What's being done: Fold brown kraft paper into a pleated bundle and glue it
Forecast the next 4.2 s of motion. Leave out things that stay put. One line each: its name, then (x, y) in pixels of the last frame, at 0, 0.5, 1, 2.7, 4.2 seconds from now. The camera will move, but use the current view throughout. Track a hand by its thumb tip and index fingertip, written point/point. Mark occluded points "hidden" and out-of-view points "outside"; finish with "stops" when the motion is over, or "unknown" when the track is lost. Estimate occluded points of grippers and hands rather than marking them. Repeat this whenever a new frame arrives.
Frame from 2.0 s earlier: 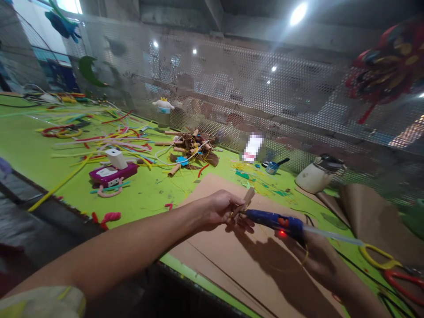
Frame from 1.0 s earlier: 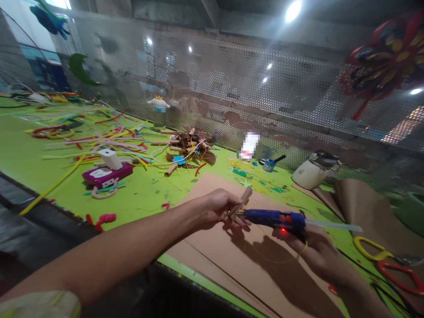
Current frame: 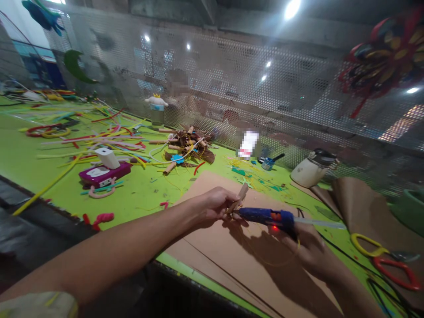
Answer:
pleated brown paper bundle: (238, 200) (235, 193) (236, 189) (236, 190) (243, 189)
blue hot glue gun: (270, 218) (293, 195) (271, 203) (277, 208) (277, 208)
left hand: (240, 201)/(243, 207) (238, 192)/(242, 200) (238, 186)/(242, 191) (240, 191)/(243, 194) (245, 192)/(244, 195)
right hand: (275, 234)/(269, 227) (289, 204)/(286, 201) (273, 206)/(267, 199) unknown

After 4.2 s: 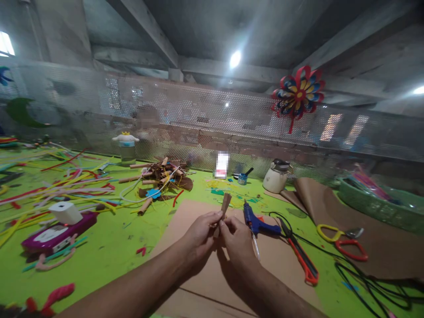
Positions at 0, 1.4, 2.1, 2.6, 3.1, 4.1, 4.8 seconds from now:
pleated brown paper bundle: (223, 213) (232, 222) (233, 221) (233, 227) (226, 217) (220, 214) (223, 229)
left hand: (225, 215)/(224, 218) (230, 221)/(237, 229) (230, 217)/(244, 231) (237, 225)/(245, 238) (232, 223)/(237, 222) (227, 216)/(230, 217) (229, 231)/(236, 236)
right hand: (220, 223)/(219, 231) (242, 202)/(240, 199) (243, 205)/(239, 201) (238, 209)/(237, 209) (231, 215)/(235, 222) (233, 218)/(236, 223) (236, 229)/(226, 217)

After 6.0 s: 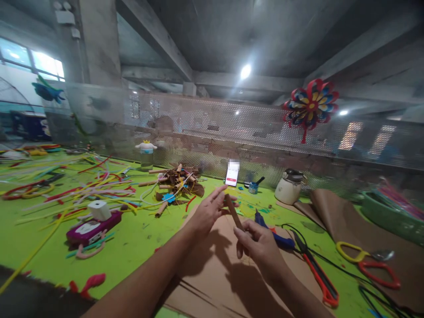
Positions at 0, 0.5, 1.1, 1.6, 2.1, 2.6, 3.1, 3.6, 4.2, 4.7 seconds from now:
pleated brown paper bundle: (235, 216) (238, 214) (236, 219) (238, 219) (241, 217) (236, 216) (240, 220) (238, 219) (232, 218) (230, 227)
left hand: (225, 195)/(229, 186) (226, 197)/(228, 194) (236, 208)/(239, 218) (241, 213)/(246, 218) (244, 222)/(249, 221) (239, 216)/(246, 220) (246, 222)/(251, 229) (245, 217)/(243, 234) (238, 217)/(241, 221) (234, 226)/(238, 227)
right hand: (236, 228)/(240, 239) (239, 224)/(239, 236) (232, 228)/(233, 240) (227, 232)/(225, 232) (229, 230)/(230, 234) (251, 220)/(246, 218) (248, 229)/(242, 207) (244, 228)/(242, 208) (275, 226)/(270, 224) (272, 234)/(271, 231)

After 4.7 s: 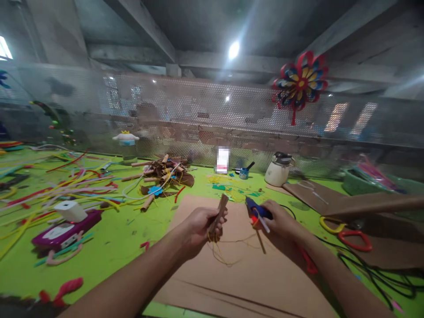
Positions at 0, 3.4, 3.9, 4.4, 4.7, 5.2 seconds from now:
pleated brown paper bundle: (218, 216) (220, 217) (222, 217) (220, 217) (220, 214) (229, 213)
blue hot glue gun: (256, 210) hidden hidden (260, 204) (251, 215) (272, 225)
left hand: (222, 214)/(226, 215) (224, 217)/(228, 221) (224, 217)/(229, 221) (224, 216)/(228, 220) (225, 210)/(225, 218) (235, 215)/(232, 223)

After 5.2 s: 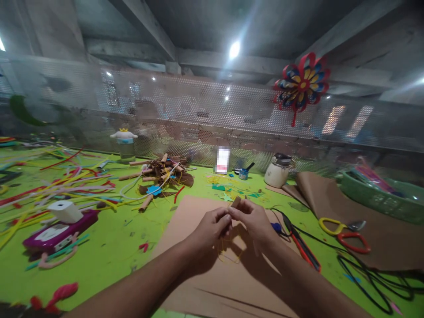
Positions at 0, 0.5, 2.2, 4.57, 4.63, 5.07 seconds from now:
left hand: (236, 217)/(233, 225) (236, 219)/(233, 228) (234, 221)/(233, 233) (237, 228)/(233, 230) (237, 229)/(233, 229) (239, 234)/(239, 229)
right hand: (230, 208)/(232, 210) (237, 201)/(242, 214) (233, 209)/(236, 223) (223, 206)/(228, 213) (223, 206)/(227, 213) (228, 220)/(231, 220)

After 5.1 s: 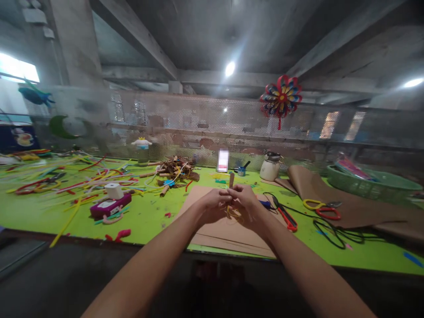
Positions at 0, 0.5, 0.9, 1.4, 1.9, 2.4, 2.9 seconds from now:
pleated brown paper bundle: (231, 188) (227, 179) (192, 171) (213, 168) (235, 186) (224, 176) (214, 170)
left hand: (235, 200)/(236, 199) (226, 185)/(235, 188) (194, 167)/(195, 166) (212, 175)/(218, 175) (229, 199)/(233, 200) (218, 183)/(223, 184) (213, 176)/(218, 177)
right hand: (227, 191)/(230, 194) (239, 174)/(230, 180) (228, 190)/(229, 195) (255, 172)/(253, 170) (237, 187)/(232, 179) (255, 174)/(252, 174) (259, 173)/(257, 174)

